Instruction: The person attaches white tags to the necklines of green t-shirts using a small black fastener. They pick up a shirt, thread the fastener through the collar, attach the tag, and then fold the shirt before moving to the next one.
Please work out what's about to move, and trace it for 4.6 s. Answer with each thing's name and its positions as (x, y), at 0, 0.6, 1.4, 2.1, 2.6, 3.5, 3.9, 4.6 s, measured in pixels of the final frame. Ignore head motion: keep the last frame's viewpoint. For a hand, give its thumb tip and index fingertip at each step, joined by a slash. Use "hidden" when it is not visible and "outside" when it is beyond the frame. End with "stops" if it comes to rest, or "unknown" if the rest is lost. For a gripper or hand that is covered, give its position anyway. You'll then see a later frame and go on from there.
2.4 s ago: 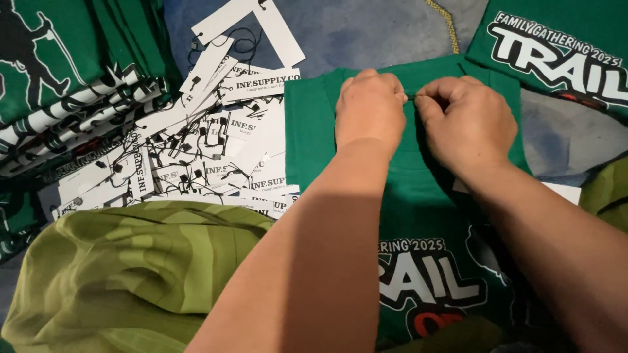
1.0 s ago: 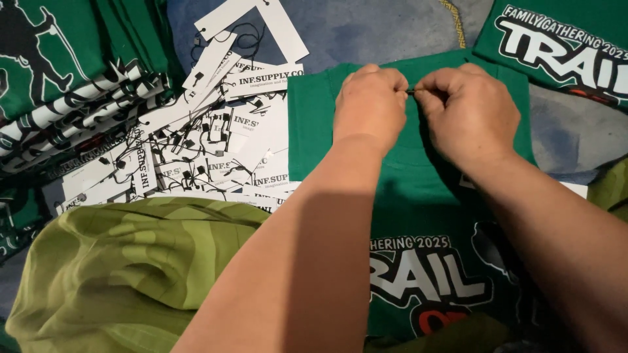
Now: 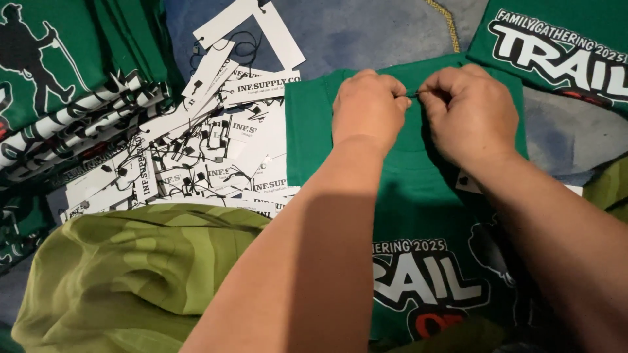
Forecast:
white hang tag with black fastener: (520, 187) (524, 187) (520, 186) (493, 184) (487, 183) (487, 184) (525, 186) (545, 187)
right hand: (431, 96)/(429, 96) (430, 95)/(428, 96) (416, 105)/(419, 81) (427, 112)/(432, 94) (420, 104)/(422, 98) (425, 107)/(425, 91) (421, 97)/(421, 96) (419, 90)/(422, 93)

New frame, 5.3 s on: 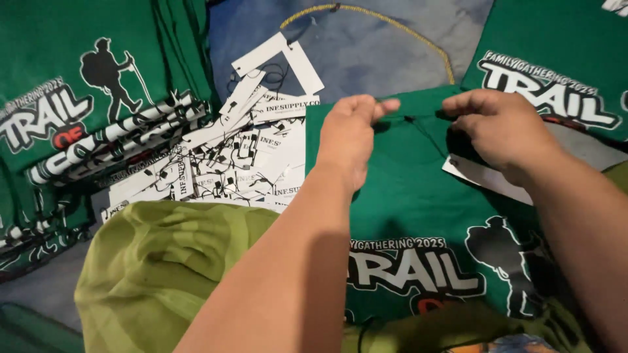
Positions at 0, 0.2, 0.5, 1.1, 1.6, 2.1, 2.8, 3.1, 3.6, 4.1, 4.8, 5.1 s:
white hang tag with black fastener: (488, 179) (477, 172) (449, 153) (424, 147) (422, 152) (415, 151) (428, 156) (431, 153) (434, 164) (428, 137) (433, 154) (408, 154)
left hand: (366, 101)/(376, 100) (368, 138)/(379, 139) (378, 161)/(384, 168) (402, 184)/(408, 182) (413, 180)/(419, 175) (410, 173)/(401, 164) (420, 154)/(416, 173) (430, 155)/(426, 174) (426, 160)/(425, 170) (404, 129)/(400, 143) (380, 140)/(380, 143) (389, 152)/(396, 156)
right hand: (464, 126)/(445, 111) (460, 144)/(457, 127) (451, 174)/(466, 155) (437, 138)/(427, 137) (432, 157)/(428, 152) (434, 154)/(441, 156) (450, 132)/(449, 135) (453, 124)/(449, 133) (431, 110)/(421, 108) (404, 166)/(397, 160) (425, 154)/(437, 141) (416, 147)/(427, 155)

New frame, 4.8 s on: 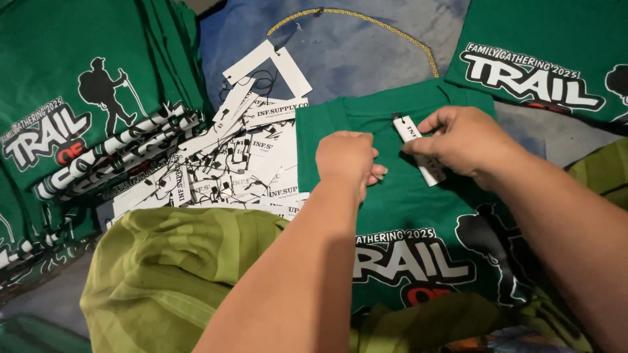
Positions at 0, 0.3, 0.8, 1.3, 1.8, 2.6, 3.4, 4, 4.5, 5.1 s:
folded green printed t-shirt: (407, 198) (407, 198) (407, 198) (407, 198) (407, 198) (407, 198) (407, 198) (412, 194) (407, 193) (462, 140)
white hang tag with black fastener: (419, 150) (395, 151) (405, 153) (405, 153) (399, 142) (406, 129) (404, 134) (401, 133) (399, 138) (477, 56)
left hand: (364, 139)/(367, 142) (375, 150)/(382, 154) (399, 164)/(400, 166) (393, 170)/(403, 173) (361, 161)/(359, 152) (387, 166)/(390, 171) (336, 131)/(339, 101) (327, 131)/(317, 123) (312, 137)/(311, 137) (394, 77)/(382, 74)
right hand: (409, 150)/(422, 137) (401, 143)/(413, 151) (396, 143)/(414, 151) (393, 144)/(417, 150) (398, 133)/(414, 143) (409, 124)/(413, 130) (461, 111)/(465, 92) (455, 129)/(481, 116) (469, 156)/(453, 145) (559, 91)/(559, 75)

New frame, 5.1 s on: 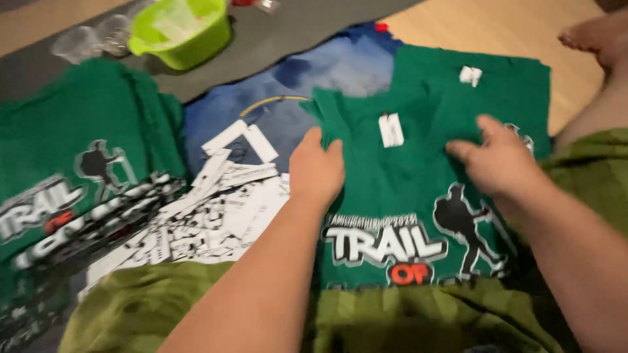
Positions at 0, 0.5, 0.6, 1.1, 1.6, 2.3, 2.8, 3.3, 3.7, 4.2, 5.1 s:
folded green printed t-shirt: (397, 191) (462, 135) (474, 121) (483, 116) (475, 107) (470, 103) stops
white hang tag with black fastener: (391, 129) (466, 72) (478, 58) (498, 63) (483, 59) (470, 53) stops
folded green printed t-shirt: (69, 157) (69, 157) (69, 157) (69, 157) (69, 157) (69, 157) (69, 157) (69, 157) (69, 157) (69, 157) (50, 216)
left hand: (335, 146)/(327, 143) (406, 88)/(397, 74) (412, 70)/(399, 52) (412, 127)/(401, 136) (393, 128)/(396, 128) (420, 155)/(417, 123) (412, 152)/(407, 122) (354, 166)/(358, 149) (173, 195)/(148, 168) (135, 227)/(105, 192) outside
right hand: (455, 151)/(454, 139) (521, 99)/(526, 86) (534, 85)/(543, 71) (541, 126)/(567, 86) (531, 127)/(564, 91) (437, 153)/(464, 119) (430, 151)/(454, 116) (420, 170)/(423, 130) (221, 205)/(227, 170) (127, 200)/(142, 194) (191, 211)/(192, 204)

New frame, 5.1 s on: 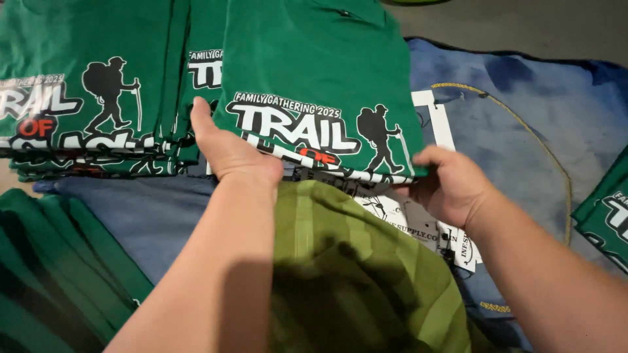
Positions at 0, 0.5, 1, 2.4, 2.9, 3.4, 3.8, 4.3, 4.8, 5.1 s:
folded green printed t-shirt: (314, 88) (330, 95) (431, 131) (543, 229) stops
white hang tag with black fastener: hidden hidden hidden hidden hidden (402, 141) (539, 258) (548, 283) (555, 266) (564, 265)
left hand: (189, 98)/(232, 83) (277, 98)/(271, 104) (400, 121)/(382, 120) (445, 192)/(411, 158) (417, 182)/(415, 185) (423, 151)/(409, 151) (524, 226)/(511, 209) (531, 249)/(511, 229) (511, 246)/(501, 244) (532, 256)/(515, 256)
right hand: (412, 162)/(404, 154) (414, 111)/(409, 126) (512, 155)/(522, 135) (537, 293)/(538, 253) (542, 291)/(544, 252) (541, 294)/(543, 256) (553, 283)/(555, 238) (567, 293)/(549, 273) (574, 275)/(566, 262) (579, 273)/(574, 263)

